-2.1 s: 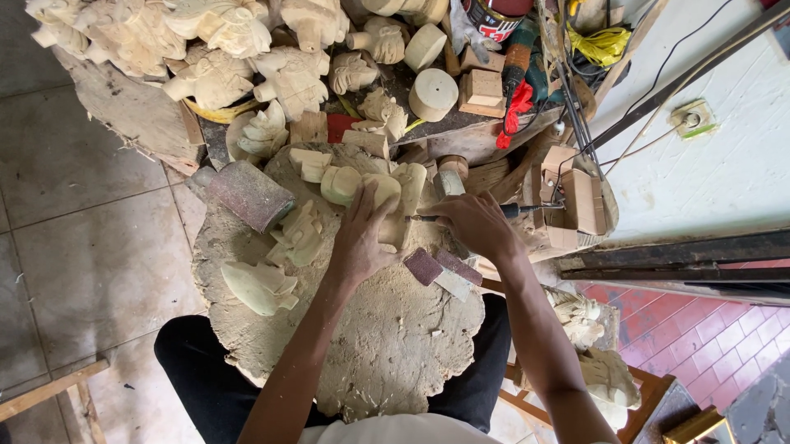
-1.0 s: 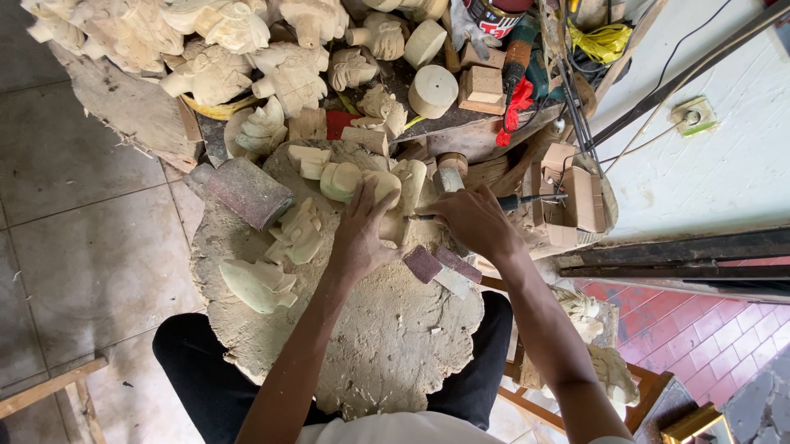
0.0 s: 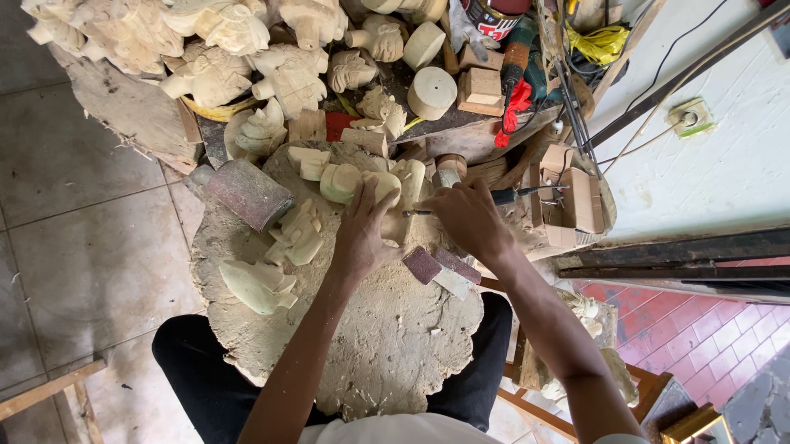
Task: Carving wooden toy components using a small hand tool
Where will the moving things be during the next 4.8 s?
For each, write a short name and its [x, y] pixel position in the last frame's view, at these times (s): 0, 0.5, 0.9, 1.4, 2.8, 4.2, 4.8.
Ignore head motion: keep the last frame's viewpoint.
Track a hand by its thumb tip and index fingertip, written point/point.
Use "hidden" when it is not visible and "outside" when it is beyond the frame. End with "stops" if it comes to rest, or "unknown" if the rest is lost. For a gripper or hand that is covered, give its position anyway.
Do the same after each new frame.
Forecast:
black corded rotary carving tool: [469, 203] [475, 204] [482, 202] [479, 215] [471, 188] [477, 208] [478, 209]
left hand: [406, 252]/[396, 193] [413, 247]/[398, 190] [419, 255]/[395, 193] [399, 209]/[385, 169] [398, 211]/[387, 167] stops
right hand: [440, 213]/[429, 217] [447, 215]/[442, 220] [442, 206]/[433, 200] [443, 218]/[438, 215] [437, 194]/[433, 190] [444, 214]/[434, 207] [448, 216]/[437, 205]

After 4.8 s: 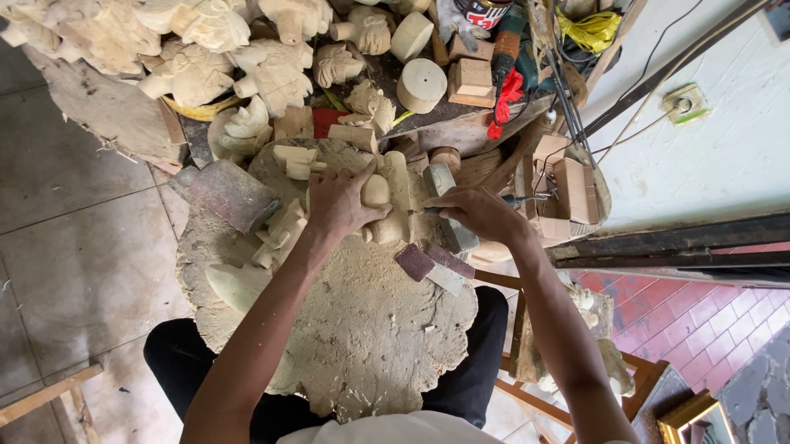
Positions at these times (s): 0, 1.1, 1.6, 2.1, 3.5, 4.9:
black corded rotary carving tool: [469, 206] [468, 193] [468, 200] [462, 179] [450, 214] [454, 212]
left hand: [385, 214]/[374, 162] [386, 213]/[374, 161] [388, 214]/[375, 162] [391, 213]/[375, 162] [397, 215]/[368, 158] [393, 239]/[385, 165]
right hand: [438, 214]/[427, 203] [434, 202]/[425, 200] [435, 213]/[426, 213] [424, 183]/[423, 182] [426, 199]/[422, 184] [428, 201]/[421, 186]

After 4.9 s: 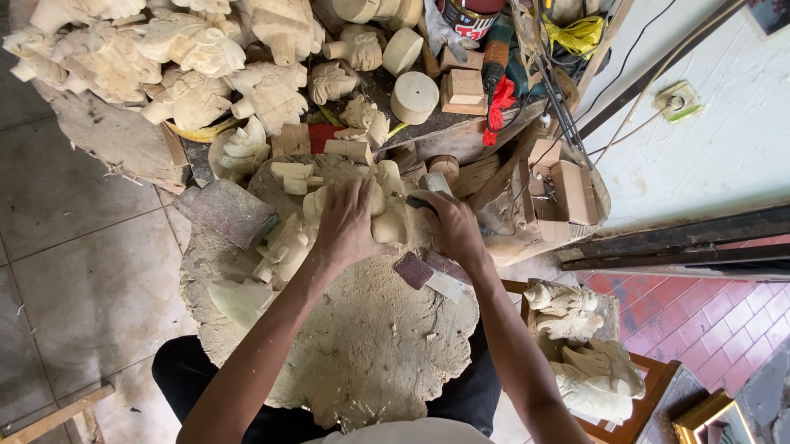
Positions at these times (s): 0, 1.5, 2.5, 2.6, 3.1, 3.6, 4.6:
black corded rotary carving tool: [446, 220] [443, 186] [447, 188] [447, 192] [448, 192] [449, 191] [448, 184]
left hand: [388, 249]/[376, 176] [398, 237]/[371, 176] stops
right hand: [420, 210]/[412, 195] [403, 188]/[404, 184] [408, 185]/[409, 181] [410, 190]/[409, 185] [411, 189]/[408, 185] [414, 193]/[408, 187] [407, 194]/[402, 190]

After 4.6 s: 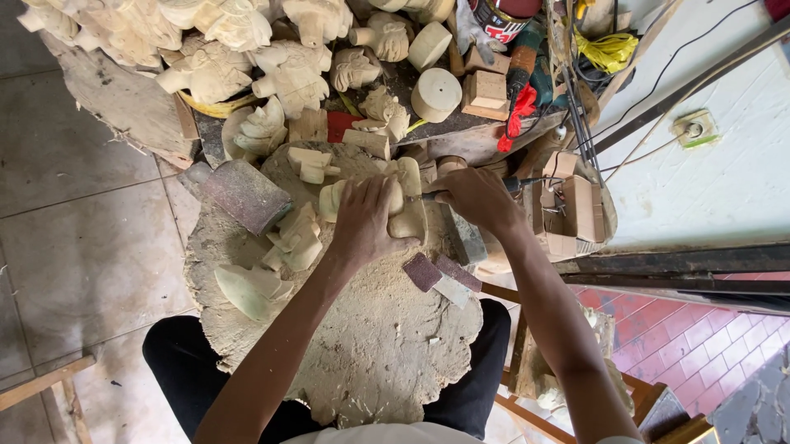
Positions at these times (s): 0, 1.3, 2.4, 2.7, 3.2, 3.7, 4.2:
black corded rotary carving tool: [474, 190] [457, 210] [461, 187] [463, 184] [469, 200] [471, 206] [475, 211]
right hand: [431, 195]/[425, 191] [432, 196]/[426, 188] [426, 177]/[419, 171] [427, 172]/[419, 163] [435, 194]/[429, 188] [434, 198]/[429, 193] [434, 211]/[433, 211]

